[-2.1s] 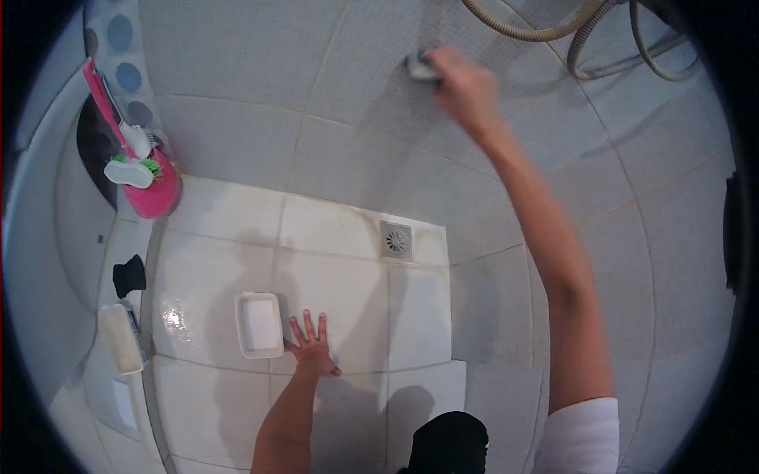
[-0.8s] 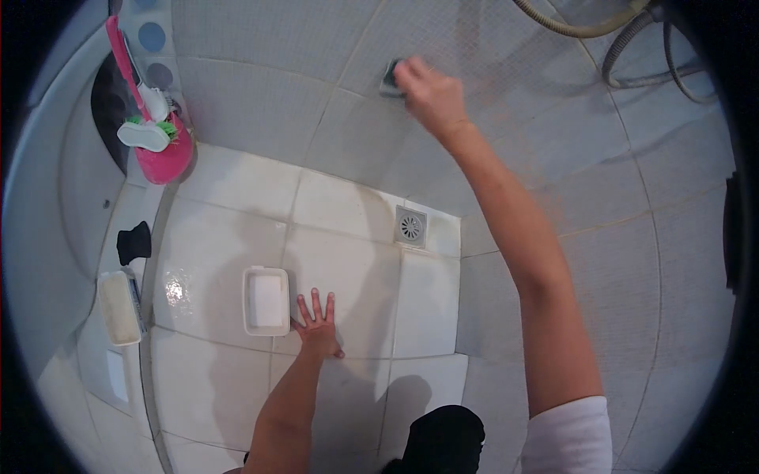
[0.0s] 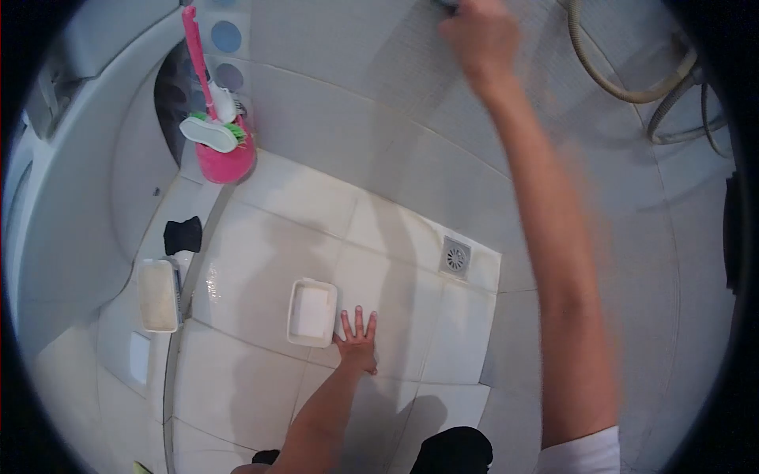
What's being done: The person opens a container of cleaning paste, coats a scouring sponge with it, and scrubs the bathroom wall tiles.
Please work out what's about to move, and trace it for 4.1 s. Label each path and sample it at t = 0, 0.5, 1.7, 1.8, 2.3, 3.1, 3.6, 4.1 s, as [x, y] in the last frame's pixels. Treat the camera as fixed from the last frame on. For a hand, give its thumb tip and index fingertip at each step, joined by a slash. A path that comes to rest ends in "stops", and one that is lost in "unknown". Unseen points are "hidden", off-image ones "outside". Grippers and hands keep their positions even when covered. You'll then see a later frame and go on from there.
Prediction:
dark green and white scouring sponge: [448, 4] hidden [535, 97] [584, 147] [580, 126] [583, 138] [553, 115] [522, 94]
left hand: [375, 372]/[372, 312] [375, 328]/[360, 307] unknown
right hand: [452, 9]/outside [426, 80]/[422, 65] [539, 111]/[545, 91] [576, 149]/[583, 131] [575, 131]/[579, 113] [585, 154]/[592, 136] unknown

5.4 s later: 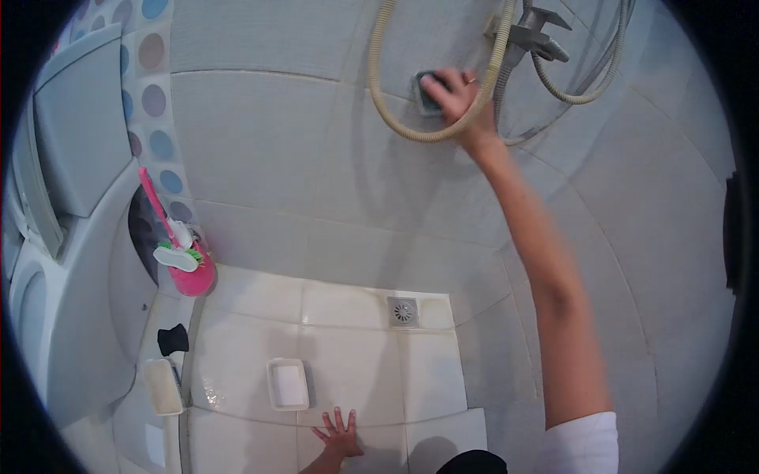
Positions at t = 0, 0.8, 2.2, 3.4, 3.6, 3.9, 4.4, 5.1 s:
dark green and white scouring sponge: [431, 92] [438, 97] [417, 27] [364, 27] outside outside [420, 247] [329, 30]
beige shower hose: [427, 136] [427, 136] [415, 134] [366, 115] [384, 120] [383, 120] [428, 141] [428, 141]
right hand: [449, 90]/[436, 74] [448, 102]/[439, 89] [420, 39]/[401, 25] [378, 28]/[355, 24] outside outside [441, 247]/[425, 240] [344, 24]/[322, 13]

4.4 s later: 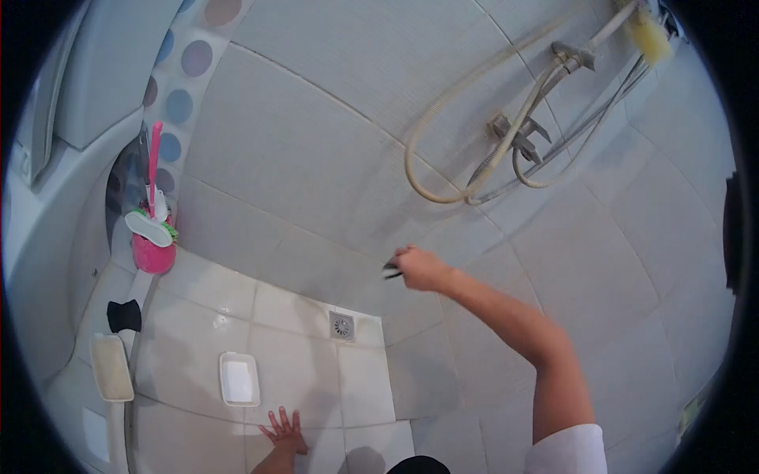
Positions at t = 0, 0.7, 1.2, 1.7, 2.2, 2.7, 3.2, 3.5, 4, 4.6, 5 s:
dark green and white scouring sponge: [393, 268] [392, 83] [398, 89] [474, 45] [343, 84] [303, 60] outside [472, 23] [366, 1] [378, 69] outside
right hand: [410, 270]/[397, 263] [405, 83]/[394, 67] [411, 90]/[406, 78] [478, 49]/[481, 42] [360, 81]/[347, 67] [314, 64]/[288, 54] outside [472, 43]/[473, 13] [388, 11]/outside [396, 81]/[382, 52] [438, 10]/outside

